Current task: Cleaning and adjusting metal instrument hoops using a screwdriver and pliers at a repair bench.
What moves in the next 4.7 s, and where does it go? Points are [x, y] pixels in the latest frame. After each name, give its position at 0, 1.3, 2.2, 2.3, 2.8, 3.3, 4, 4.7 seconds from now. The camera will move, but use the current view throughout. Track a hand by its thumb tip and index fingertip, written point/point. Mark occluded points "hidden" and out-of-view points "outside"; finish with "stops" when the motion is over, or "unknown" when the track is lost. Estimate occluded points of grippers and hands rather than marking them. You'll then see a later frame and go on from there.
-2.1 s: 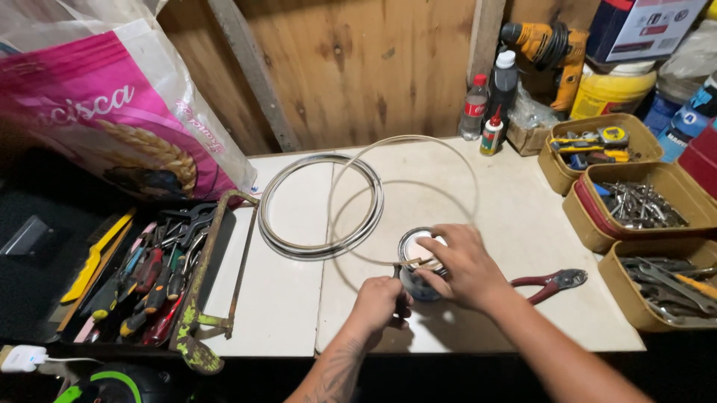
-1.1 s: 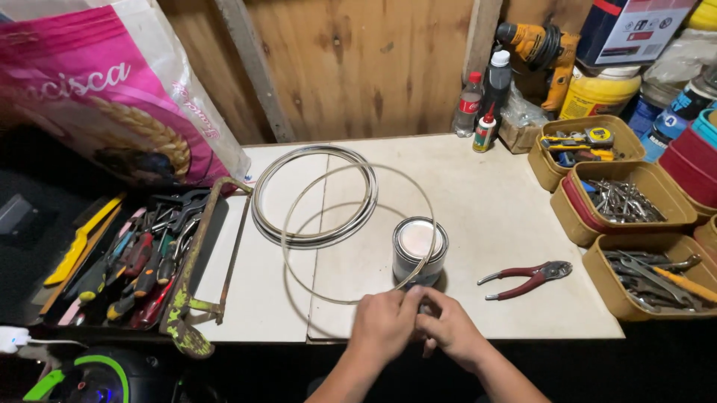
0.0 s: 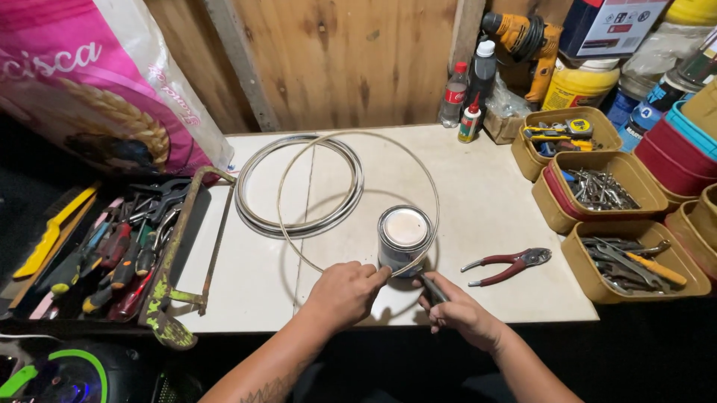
right hand: [435, 315]/[413, 286] [432, 307]/[409, 284] [434, 305]/[404, 280] [434, 305]/[404, 279] [431, 305]/[408, 287] [431, 309]/[402, 274] [438, 309]/[403, 278] [431, 311]/[411, 288]

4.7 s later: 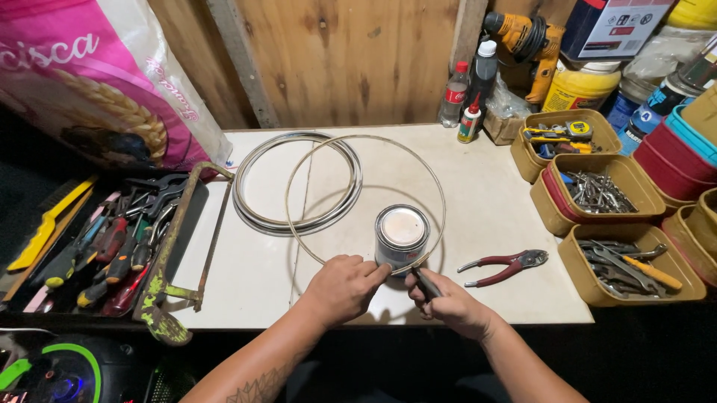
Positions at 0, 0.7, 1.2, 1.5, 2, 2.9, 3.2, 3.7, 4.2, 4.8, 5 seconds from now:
thin brass-colored metal hoop: [366, 206] [369, 203] [369, 215] [373, 213] [363, 214] [377, 207] [376, 214] [380, 220] [369, 223] [365, 200] [364, 196]
black-handled pliers: [426, 287] [423, 298] [424, 302] [427, 306] [420, 308] [426, 320] [426, 322] [431, 323] [429, 315] stops
left hand: [368, 284]/[386, 269] [377, 289]/[379, 278] [387, 292]/[362, 296] [388, 295]/[362, 299] [382, 292]/[363, 298] [385, 301]/[360, 303] [386, 304]/[357, 307] [389, 306]/[362, 309] [389, 284]/[363, 292] [373, 285]/[361, 296] [368, 288]/[360, 297]
right hand: [428, 310]/[408, 287] [419, 324]/[409, 302] [416, 322]/[411, 307] [416, 328]/[416, 312] [417, 336]/[412, 319] [420, 342]/[419, 324] [418, 344]/[418, 326] [429, 347]/[430, 328] [427, 347]/[407, 317] [439, 337]/[399, 299] [435, 339]/[396, 301]

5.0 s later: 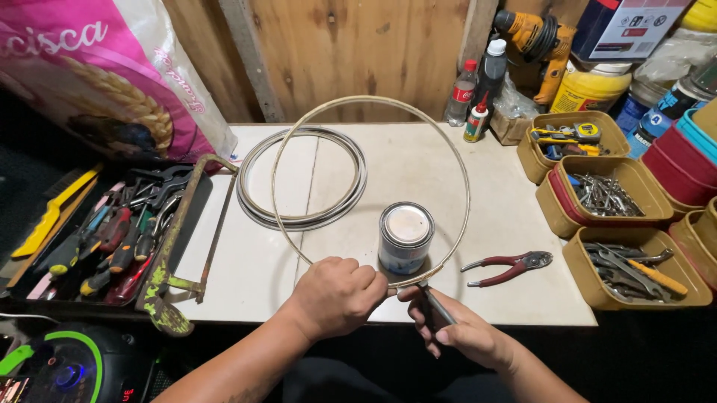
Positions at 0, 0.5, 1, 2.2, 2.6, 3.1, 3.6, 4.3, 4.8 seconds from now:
thin brass-colored metal hoop: [371, 193] [367, 188] [364, 185] [382, 196] [371, 204] [359, 209] [367, 217] [356, 198] [353, 199]
black-handled pliers: [436, 310] [430, 308] [428, 303] [434, 316] [429, 300] [422, 323] [423, 330] [422, 315] [421, 316]
left hand: [373, 284]/[364, 293] [373, 287]/[366, 292] [371, 283]/[365, 292] [396, 297]/[365, 298] [405, 292]/[380, 269] [259, 197]/[258, 182] [275, 197]/[275, 183] [257, 188]/[258, 170] [255, 189]/[256, 171]
right hand: [439, 337]/[400, 298] [433, 332]/[400, 299] [423, 328]/[400, 300] [431, 340]/[429, 320] [423, 325]/[421, 310] [412, 347]/[415, 332] [411, 352]/[415, 336] [417, 346]/[403, 321] [417, 351]/[402, 323]

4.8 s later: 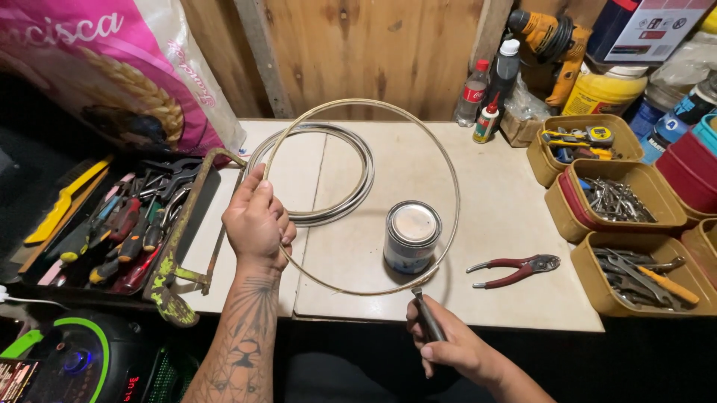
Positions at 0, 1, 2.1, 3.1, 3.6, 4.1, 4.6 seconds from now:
thin brass-colored metal hoop: [362, 197] [362, 199] [368, 199] [375, 220] [374, 222] [338, 203] [346, 191]
black-handled pliers: [427, 317] [424, 318] [424, 325] [423, 340] [424, 334] [462, 302] [459, 296]
left hand: [265, 184]/[266, 166] [266, 184]/[266, 166] [264, 186]/[267, 168] [281, 190]/[282, 178] [282, 195]/[285, 183] [233, 207]/[234, 194] [222, 204]/[224, 183]
right hand: [422, 351]/[408, 323] [417, 346]/[417, 328] [422, 362]/[403, 325] [420, 374]/[419, 349] [420, 369]/[404, 342] [458, 335]/[443, 299] [448, 279]/[425, 287]

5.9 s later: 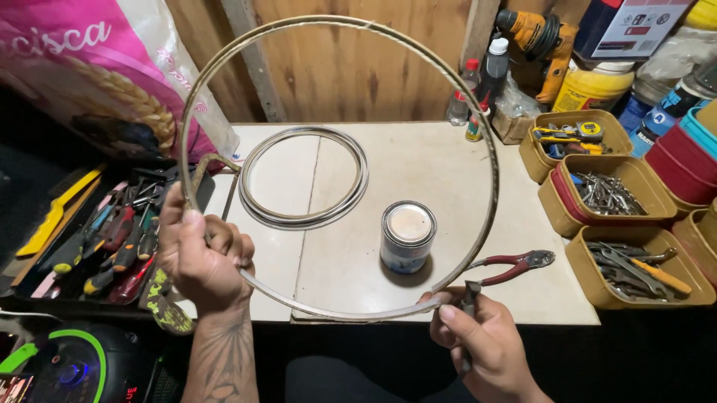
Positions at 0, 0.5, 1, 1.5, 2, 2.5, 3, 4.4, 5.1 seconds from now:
thin brass-colored metal hoop: [339, 168] [345, 182] [341, 166] [351, 162] [356, 164] [369, 164] [372, 175] [375, 158] [412, 186]
black-handled pliers: [468, 315] [467, 325] [470, 323] [479, 317] [481, 317] [479, 305] [478, 307] [487, 296] [473, 281]
left hand: [196, 215]/[191, 185] [212, 215]/[212, 187] [186, 219]/[173, 182] [187, 233]/[171, 188] [191, 240]/[168, 191] [210, 259]/[175, 218] [222, 270]/[186, 229] [218, 288]/[176, 253] [290, 304]/[267, 305]
right hand: [444, 307]/[424, 302] [437, 320]/[423, 312] [438, 316]/[433, 302] [455, 303]/[444, 297] [459, 306]/[451, 298] [462, 288]/[460, 285] [459, 294]/[456, 291] [465, 272]/[468, 268] [458, 257]/[461, 261]

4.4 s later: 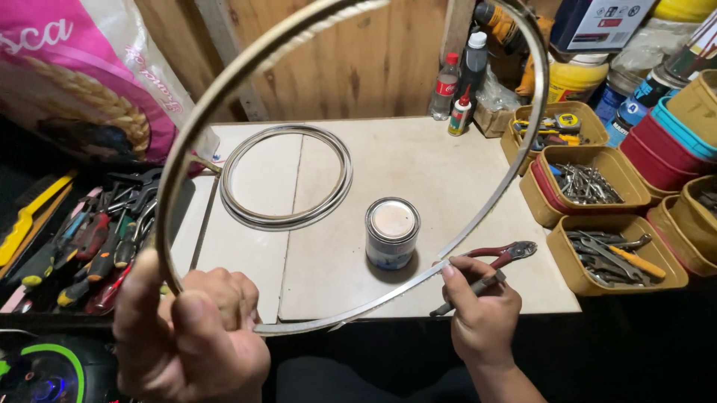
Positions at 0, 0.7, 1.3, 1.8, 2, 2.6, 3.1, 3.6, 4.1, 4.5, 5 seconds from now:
thin brass-colored metal hoop: [353, 157] [392, 183] [345, 169] [337, 212] [336, 219] [346, 206] [360, 233] [386, 236] [407, 247] [396, 243] [397, 242]
black-handled pliers: [470, 291] [457, 277] [465, 285] [468, 343] [464, 351] [470, 330] [471, 309] [471, 313] [440, 315] [410, 323] [372, 329]
left hand: [189, 297]/[141, 263] [269, 309]/[242, 312] [215, 256]/[188, 216] [248, 241]/[248, 221] [249, 240]/[251, 223] [237, 236]/[240, 221] [257, 231]/[256, 214] [295, 216]/[294, 201] [359, 283]/[364, 285] [420, 326]/[418, 328] [380, 328]/[386, 345]
right hand: [449, 268]/[451, 263] [442, 253]/[445, 257] [452, 264]/[449, 269] [418, 340]/[427, 320] [412, 350]/[425, 335] [429, 323]/[437, 313] [449, 290]/[452, 281] [459, 288]/[452, 285] [441, 287]/[439, 290] [418, 289]/[408, 281] [415, 290]/[410, 288]

